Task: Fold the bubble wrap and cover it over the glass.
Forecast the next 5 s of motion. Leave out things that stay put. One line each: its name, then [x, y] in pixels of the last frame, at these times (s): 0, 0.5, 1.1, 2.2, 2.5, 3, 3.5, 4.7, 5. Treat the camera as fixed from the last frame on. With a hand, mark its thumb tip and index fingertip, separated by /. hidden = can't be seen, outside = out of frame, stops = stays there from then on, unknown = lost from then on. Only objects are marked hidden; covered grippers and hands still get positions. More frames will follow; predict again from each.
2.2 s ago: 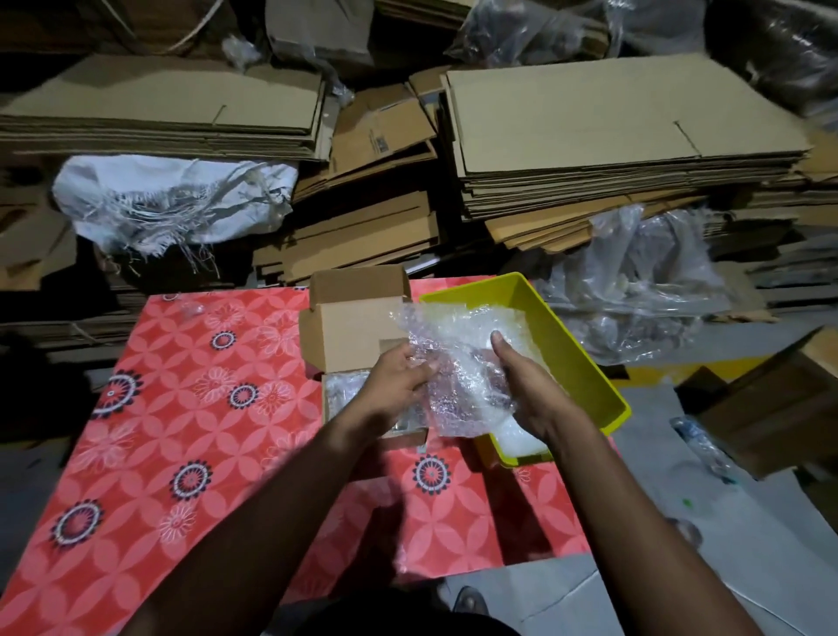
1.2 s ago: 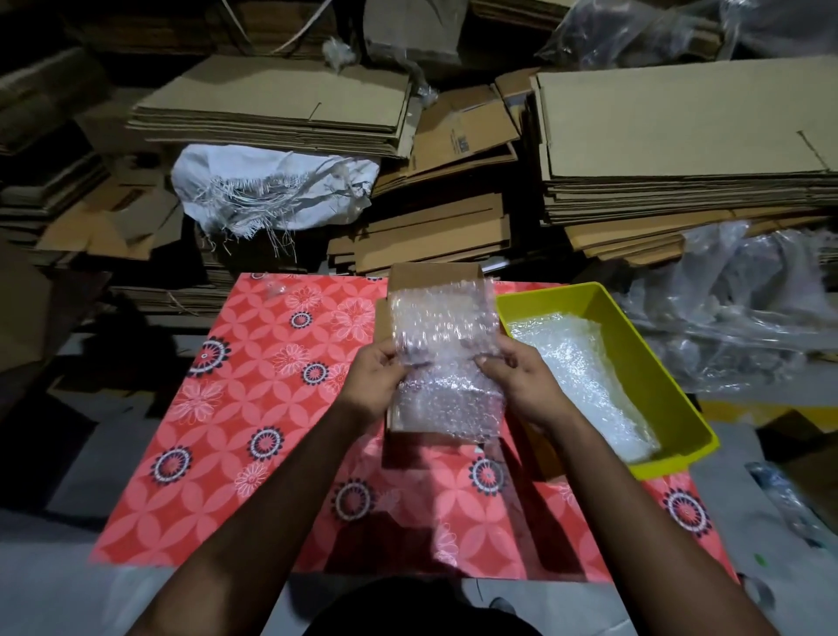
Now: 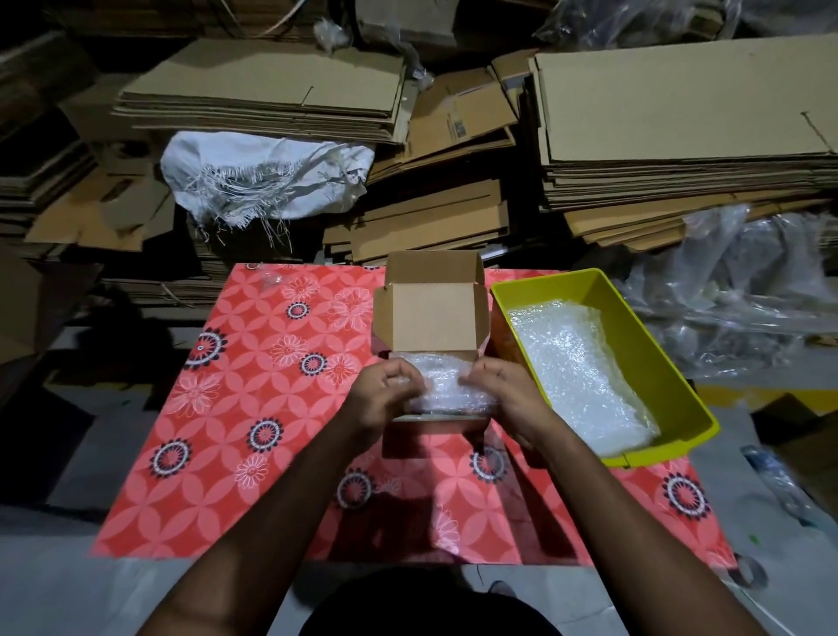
clear bubble wrap sheet: [443, 384] [474, 383] [432, 385] [435, 387] stops
left hand: [421, 375]/[419, 383] [431, 429]/[425, 421] [407, 410]/[415, 388] [430, 435]/[426, 405] [438, 435]/[423, 415] [414, 420]/[406, 391] [411, 422]/[409, 392] [424, 421]/[415, 394] [429, 389]/[418, 354]
right hand: [459, 368]/[463, 386] [472, 381]/[480, 396] [446, 383]/[439, 383] [445, 377]/[442, 372] [435, 381]/[443, 381] [438, 406]/[440, 382] [482, 394]/[474, 383] [565, 363]/[568, 355] [556, 410]/[574, 399]

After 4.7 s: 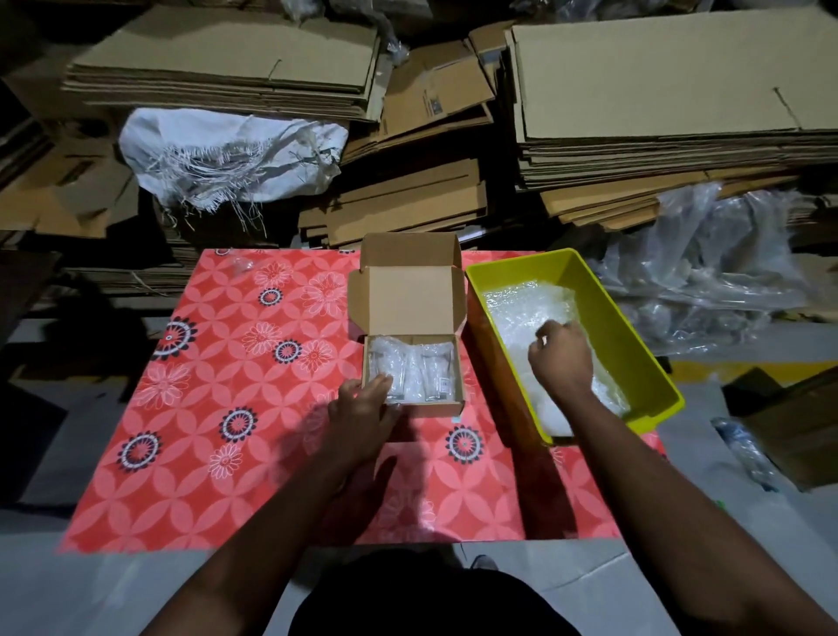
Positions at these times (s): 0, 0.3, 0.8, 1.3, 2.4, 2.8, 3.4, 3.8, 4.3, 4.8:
clear bubble wrap sheet: [543, 334] [543, 334] [544, 346] [549, 352] [447, 352] [405, 308] [412, 333] [433, 323] [424, 304] [423, 361]
left hand: [399, 405]/[390, 379] [404, 373]/[393, 338] [403, 382]/[384, 332] [408, 362]/[385, 315] [422, 313]/[407, 292] [373, 324]/[374, 301] [382, 301]/[393, 306] [419, 407]/[411, 398] [395, 368]/[403, 375] [374, 305]/[381, 313]
right hand: [539, 344]/[542, 335] [531, 391]/[549, 379] [536, 393]/[580, 373] [546, 379]/[569, 385] [476, 391]/[476, 318] [452, 311]/[427, 272] [439, 245]/[432, 240] [488, 221]/[477, 219] [469, 202]/[447, 215] [482, 359]/[428, 353]

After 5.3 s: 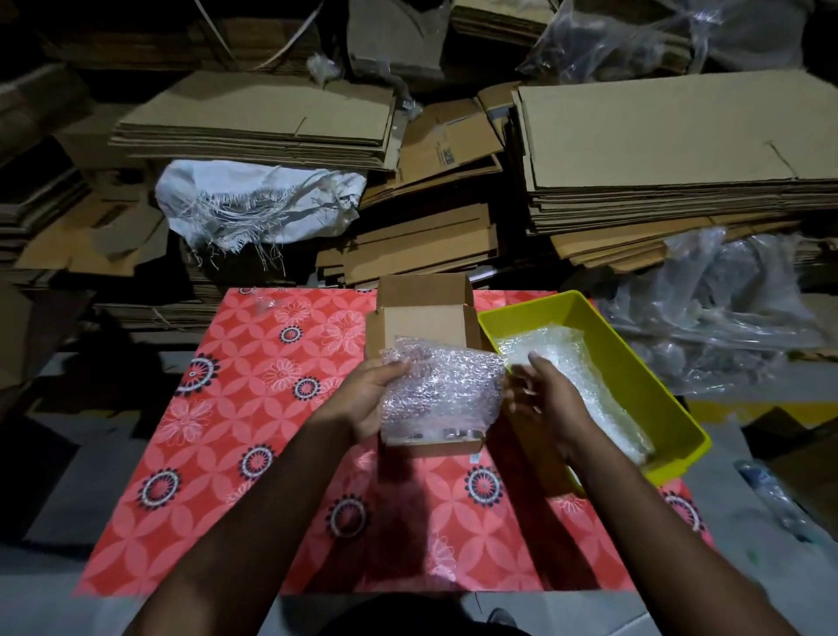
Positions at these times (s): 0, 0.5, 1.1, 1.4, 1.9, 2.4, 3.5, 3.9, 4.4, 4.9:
clear bubble wrap sheet: [443, 391] [441, 348] [446, 369] [447, 377] [445, 371] [448, 373] [448, 387] [449, 388] [441, 394] [436, 401]
left hand: [412, 367]/[425, 366] [431, 367]/[436, 361] [420, 364]/[424, 348] [414, 366]/[419, 346] [383, 318]/[400, 325] [433, 364]/[411, 337] [395, 358]/[416, 378] [410, 390]/[412, 372] [389, 386]/[404, 391] [422, 425]/[417, 397]
right hand: [517, 359]/[505, 370] [478, 343]/[469, 330] [469, 355]/[468, 332] [478, 370]/[470, 360] [503, 375]/[494, 378] [465, 369]/[455, 367] [499, 356]/[478, 385] [478, 392]/[476, 370] [489, 385]/[471, 391] [451, 410]/[459, 393]

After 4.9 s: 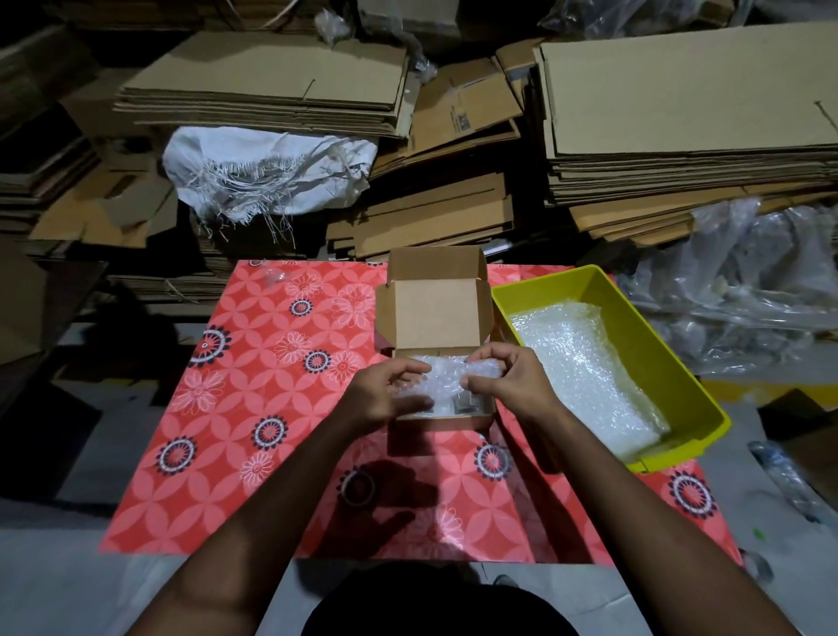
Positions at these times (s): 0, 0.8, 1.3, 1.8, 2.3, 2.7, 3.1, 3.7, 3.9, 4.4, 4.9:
clear bubble wrap sheet: [446, 376] [414, 391] [409, 379] [401, 377] [403, 380] [404, 382] [402, 385] [404, 385] [405, 382] [411, 373] [411, 373]
left hand: [433, 401]/[428, 372] [404, 398]/[406, 391] [409, 404]/[396, 387] [397, 413]/[400, 413] [409, 432]/[397, 416] [411, 444]/[408, 421] [414, 449]/[408, 426] [414, 457]/[408, 425] [408, 459]/[406, 423] [420, 443]/[417, 409] [413, 430]/[406, 419]
right hand: [462, 386]/[470, 369] [432, 400]/[417, 378] [428, 365]/[426, 369] [411, 361]/[406, 368] [405, 383]/[400, 367] [417, 373]/[401, 358] [407, 371]/[407, 371] [412, 360]/[409, 362] [412, 361]/[404, 363] [476, 389]/[485, 379] [488, 380]/[486, 378]

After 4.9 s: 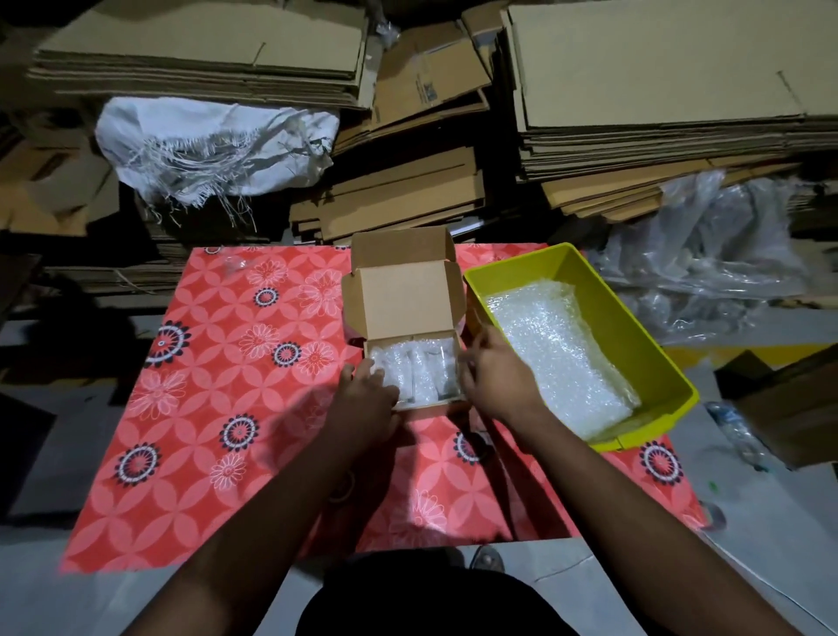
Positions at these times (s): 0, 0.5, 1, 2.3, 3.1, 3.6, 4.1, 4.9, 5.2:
clear bubble wrap sheet: [560, 354] [551, 353] [560, 358] [378, 324] [364, 328] [392, 299] [401, 314] [417, 326] [410, 325]
left hand: [391, 421]/[383, 409] [398, 414]/[395, 411] [443, 385]/[439, 385] [384, 328]/[376, 304] [369, 268]/[370, 256] [354, 260]/[357, 259] [376, 295]/[360, 279] [354, 290]/[363, 282] [375, 319]/[377, 308]
right hand: [466, 367]/[463, 364] [565, 380]/[575, 367] [554, 336]/[568, 340] [403, 289]/[391, 273] [399, 313]/[391, 255] [420, 250]/[406, 252] [420, 294]/[417, 294] [459, 304]/[437, 303] [461, 282]/[434, 309]

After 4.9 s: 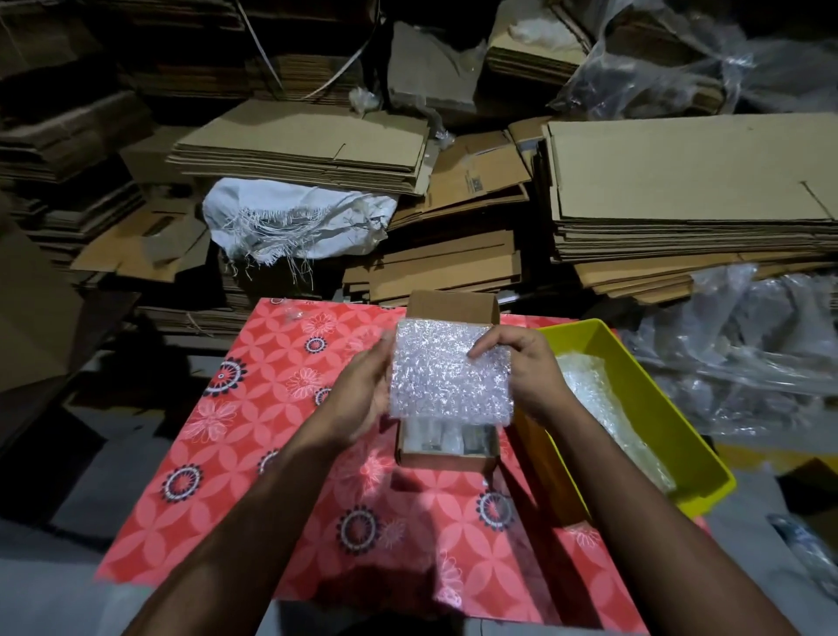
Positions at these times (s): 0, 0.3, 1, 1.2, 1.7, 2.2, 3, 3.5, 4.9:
clear bubble wrap sheet: [450, 372] [445, 372] [451, 413] [449, 413] [453, 443] [505, 416] [479, 427] stops
left hand: [400, 336]/[407, 332] [415, 364]/[416, 356] [415, 392]/[416, 405] [423, 416]/[416, 389] [418, 432]/[422, 427] [446, 428]/[468, 417] [436, 435]/[463, 420] [436, 441]/[461, 422] [439, 442]/[462, 420]
right hand: [490, 359]/[470, 354] [492, 338]/[467, 362] [485, 386]/[469, 411] [467, 421]/[479, 388] [479, 435]/[474, 443] [513, 441]/[515, 433] [476, 442]/[486, 438] [481, 436]/[485, 421] [487, 441]/[486, 422]

